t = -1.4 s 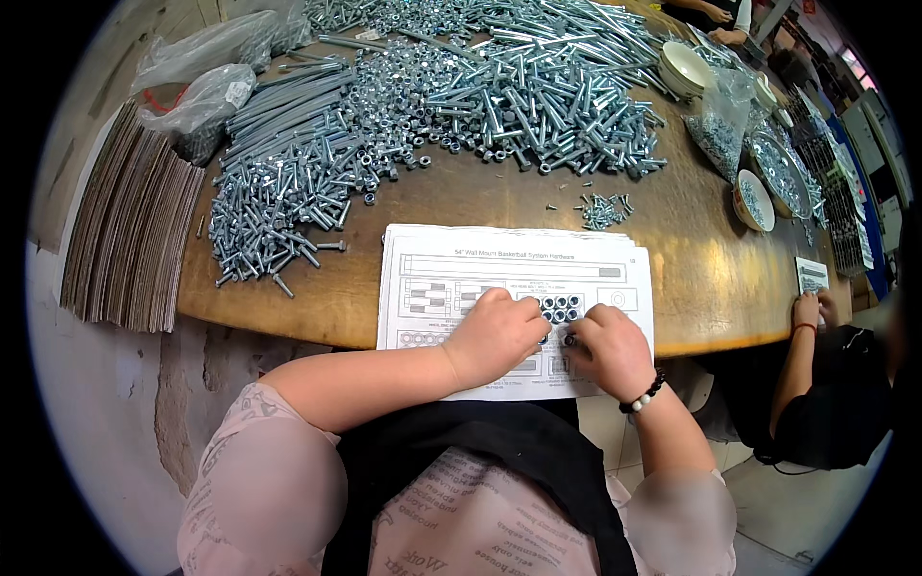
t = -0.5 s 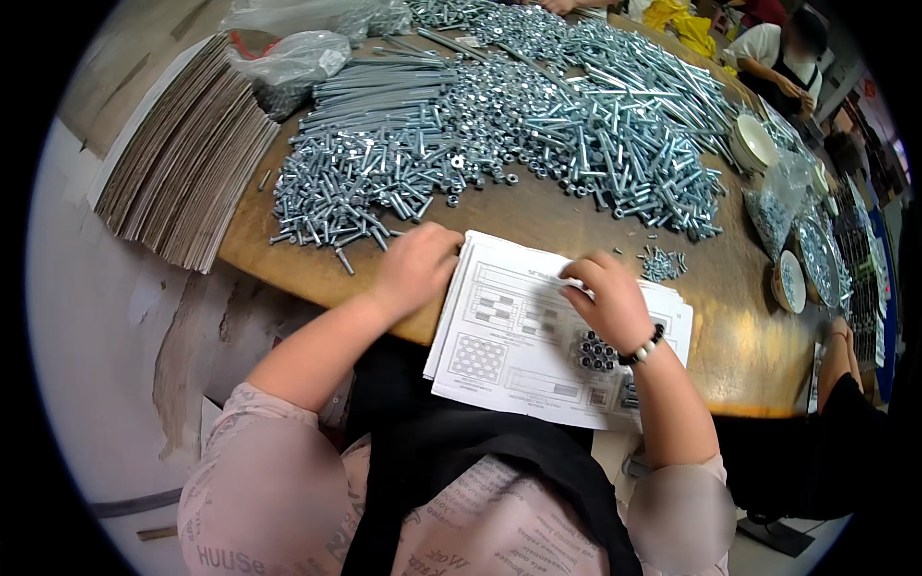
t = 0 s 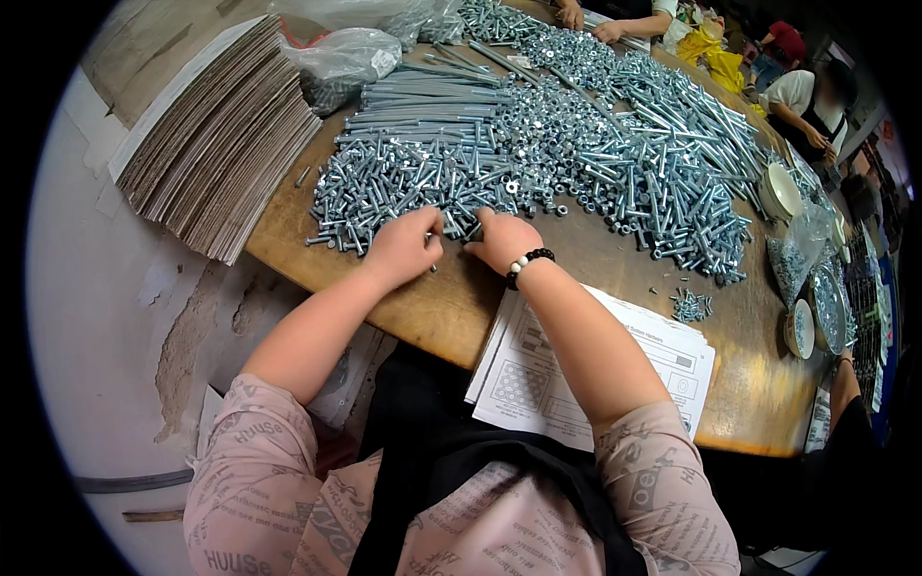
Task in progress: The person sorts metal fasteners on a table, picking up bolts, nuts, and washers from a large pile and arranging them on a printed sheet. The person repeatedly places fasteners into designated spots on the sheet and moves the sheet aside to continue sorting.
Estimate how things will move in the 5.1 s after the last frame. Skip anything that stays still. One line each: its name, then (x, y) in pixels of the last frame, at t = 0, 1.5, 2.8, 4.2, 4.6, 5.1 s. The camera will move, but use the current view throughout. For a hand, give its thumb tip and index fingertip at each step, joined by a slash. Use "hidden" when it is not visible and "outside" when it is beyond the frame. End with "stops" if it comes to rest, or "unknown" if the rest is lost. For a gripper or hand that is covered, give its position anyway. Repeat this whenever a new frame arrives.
bunch of short bolts: (449, 230) (539, 341) stops
bunch of short bolts: hidden hidden hidden (477, 229) (627, 310) (593, 358)
left hand: (435, 239)/(438, 230) (523, 350)/(530, 325) (482, 282)/(491, 260) (453, 226)/(450, 227) (554, 278)/(557, 263) (577, 364)/(587, 345)
right hand: (471, 249)/(486, 227) (554, 365)/(545, 353) (533, 287)/(540, 276) (499, 233)/(499, 235) (627, 323)/(633, 311) (603, 365)/(608, 357)

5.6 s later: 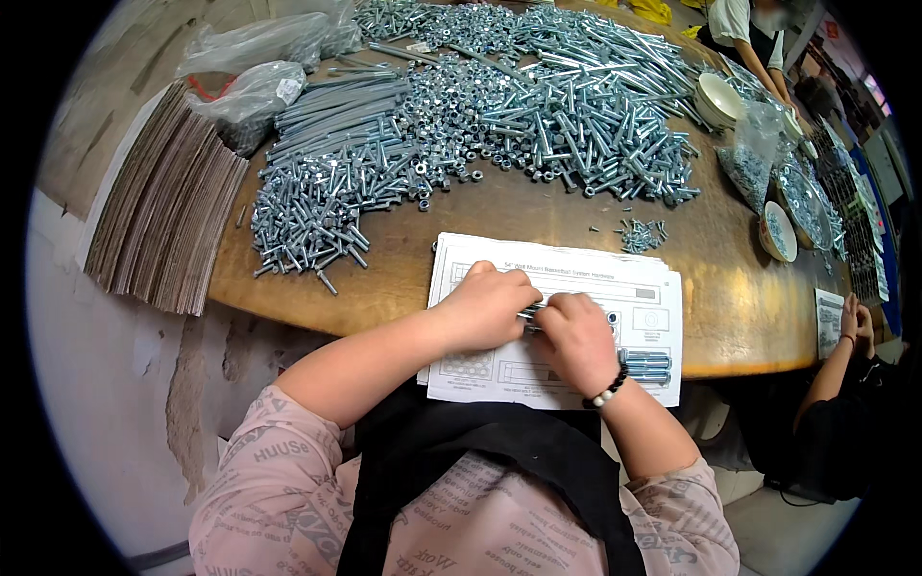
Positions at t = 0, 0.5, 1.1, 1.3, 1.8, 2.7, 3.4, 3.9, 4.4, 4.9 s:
printed hardware sheet: (555, 324) (555, 324) (555, 324) (555, 324) (555, 324) (555, 324) (555, 324) (558, 329) (562, 332) (600, 335)
long steel bolts: hidden hidden hidden hidden (337, 109) (526, 154) (556, 285) (753, 301) stops
left hand: (519, 323)/(534, 301) (530, 330)/(529, 309) (475, 218)/(470, 193) (382, 126)/(380, 112) (377, 122)/(383, 111) (449, 123)/(456, 101) (448, 280)/(456, 261) (439, 269)/(450, 247) (432, 264)/(434, 252) (490, 259)/(496, 245)
right hand: (542, 337)/(545, 322) (558, 327)/(559, 316) (566, 319)/(572, 301) (566, 311)/(573, 290) (589, 265)/(597, 250) (611, 222)/(618, 190) (658, 298)/(656, 290) (676, 321)/(678, 310) (675, 383)/(679, 362) (707, 378)/(704, 362)

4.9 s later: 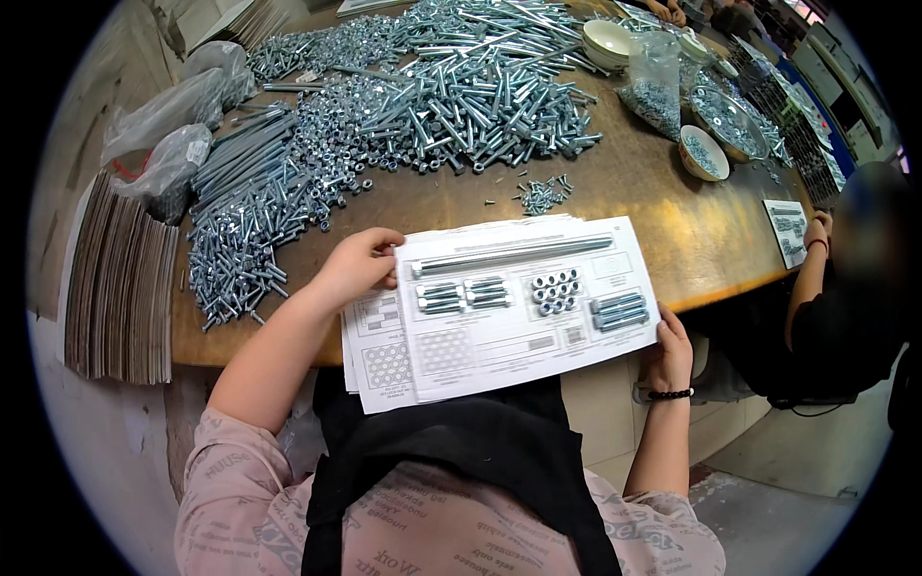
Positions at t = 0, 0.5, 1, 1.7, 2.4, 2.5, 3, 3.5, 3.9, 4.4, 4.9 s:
printed hardware sheet: (527, 305) (628, 304) (688, 284) (693, 271) stops
bunch of thick bolts: hidden hidden hidden hidden hidden (591, 150) (596, 158) (607, 158) (569, 202) (588, 260) (579, 311)
left hand: (395, 260)/(401, 245) (529, 258)/(530, 233) (468, 312)/(479, 263) (451, 308)/(459, 261) (455, 310)/(462, 263) (455, 309)/(463, 263) (454, 307)/(461, 261) (454, 303)/(460, 259) (489, 268)/(490, 228) (500, 231)/(503, 231) (548, 339)/(551, 318)
right hand: (661, 321)/(655, 305) (678, 341)/(670, 324) (726, 314)/(714, 297) (677, 207)/(682, 194) (580, 162)/(588, 138) (584, 166)/(593, 145) (587, 163)/(599, 157) (608, 167)/(614, 163) (571, 210)/(567, 199) (584, 271)/(580, 249) (603, 310)/(598, 294)

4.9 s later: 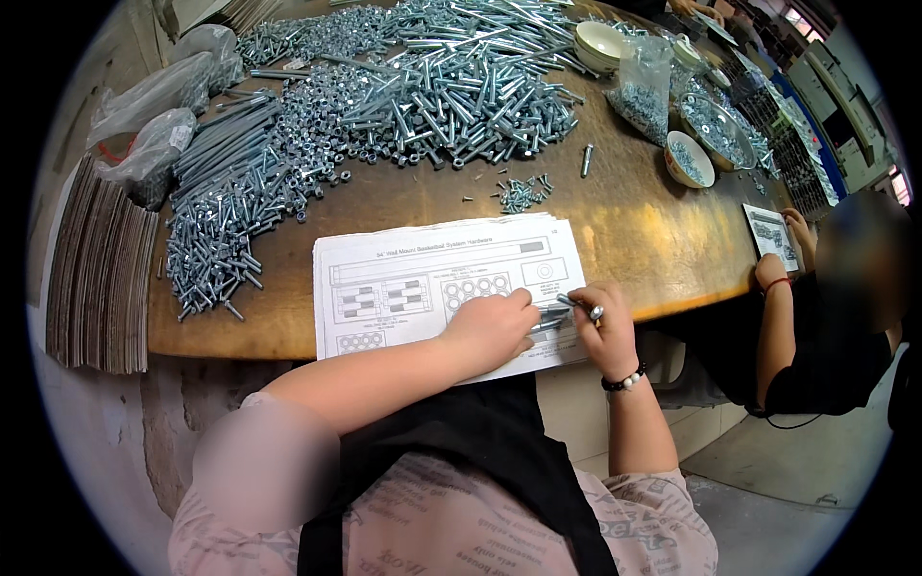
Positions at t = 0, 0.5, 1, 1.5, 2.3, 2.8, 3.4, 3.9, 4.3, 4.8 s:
bunch of hex nuts: hidden hidden hidden hidden (333, 186) (374, 192) (375, 192) (355, 209) (336, 214) (347, 214)
left hand: (523, 339)/(526, 318) (537, 340)/(544, 306) (537, 347)/(546, 310) (486, 300)/(492, 258) (325, 225)/(332, 202) (322, 240)/(326, 211) (333, 224)/(333, 216) (311, 234)/(316, 214) (315, 239)/(317, 229) (309, 232)/(312, 220)
right hand: (579, 312)/(575, 296) (566, 342)/(560, 323) (621, 297)/(581, 268) (583, 241)/(565, 222) (351, 190)/(336, 166) (398, 203)/(388, 179) (389, 195)/(385, 186) (361, 218)/(356, 205) (349, 219)/(336, 204) (353, 225)/(346, 209)

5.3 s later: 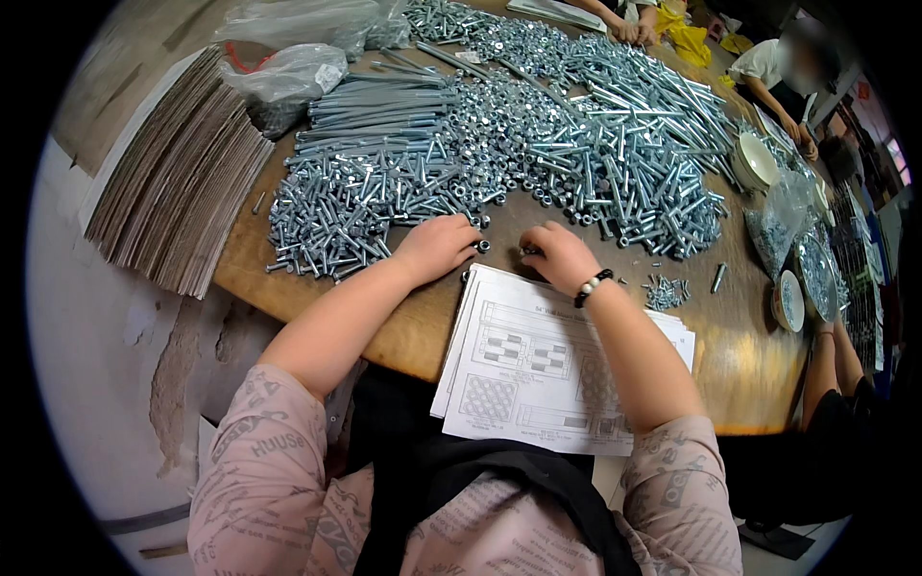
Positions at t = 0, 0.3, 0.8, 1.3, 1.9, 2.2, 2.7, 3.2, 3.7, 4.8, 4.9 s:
bunch of hex nuts: (527, 251) (618, 310) (614, 366) (606, 367) hidden hidden hidden (611, 370) stops
bunch of hex nuts: hidden hidden hidden hidden (479, 243) (485, 239) (466, 239) (597, 284) (608, 385) stops
left hand: (472, 254)/(478, 238) (474, 253)/(476, 239) (586, 365)/(600, 354) (572, 349)/(592, 342) (462, 247)/(468, 230) (473, 252)/(475, 221) (451, 253)/(451, 238) (506, 277)/(508, 259) (584, 390)/(598, 369) (514, 160)/(499, 117) (525, 165)/(505, 120)
right hand: (528, 261)/(526, 247) (612, 323)/(613, 305) (624, 380)/(625, 364) (621, 371)/(624, 349) (493, 254)/(496, 236) (493, 248)/(498, 231) (483, 238)/(478, 225) (595, 297)/(597, 281) (614, 396)/(620, 371) (574, 284)/(575, 266) (570, 287)/(570, 268)

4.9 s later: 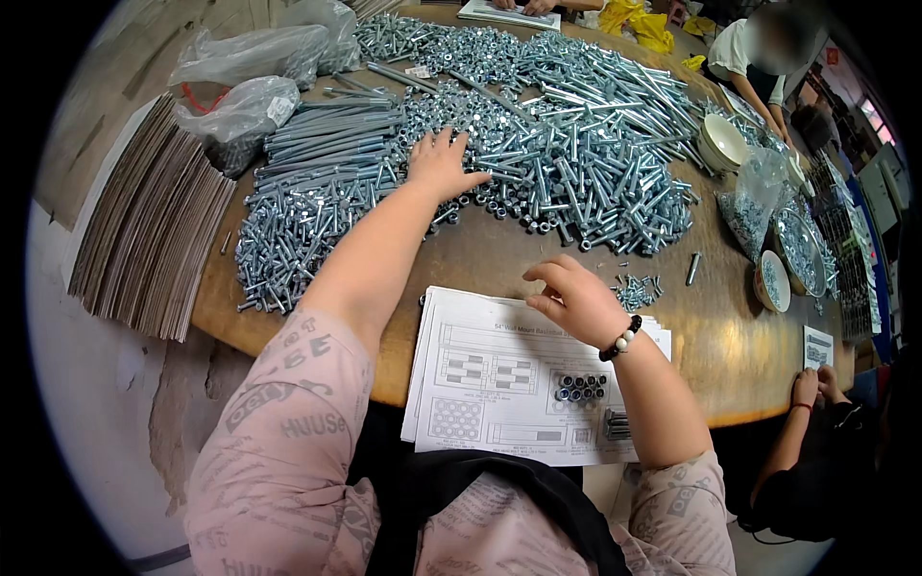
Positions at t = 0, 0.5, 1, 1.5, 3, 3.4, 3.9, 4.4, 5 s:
bunch of hex nuts: hidden (499, 244) (556, 268) (525, 260) (584, 412) (586, 405) (575, 406) stops
long steel bolts: hidden hidden hidden hidden hidden hidden hidden (333, 150) (421, 220)
left hand: (482, 177)/(460, 134) (503, 265)/(508, 215) (532, 257)/(549, 226) (504, 277)/(513, 260) (564, 414)/(573, 398) (570, 412)/(584, 385) (459, 267)/(457, 249) (357, 163)/(369, 152) (503, 242)/(522, 217)
right hand: (531, 300)/(531, 280) (550, 291)/(549, 274) (562, 278)/(564, 259) (531, 273)/(537, 251) (590, 419)/(599, 405) (603, 405)/(613, 393) (603, 375)/(613, 365) (558, 352)/(566, 339) (530, 264)/(541, 226)

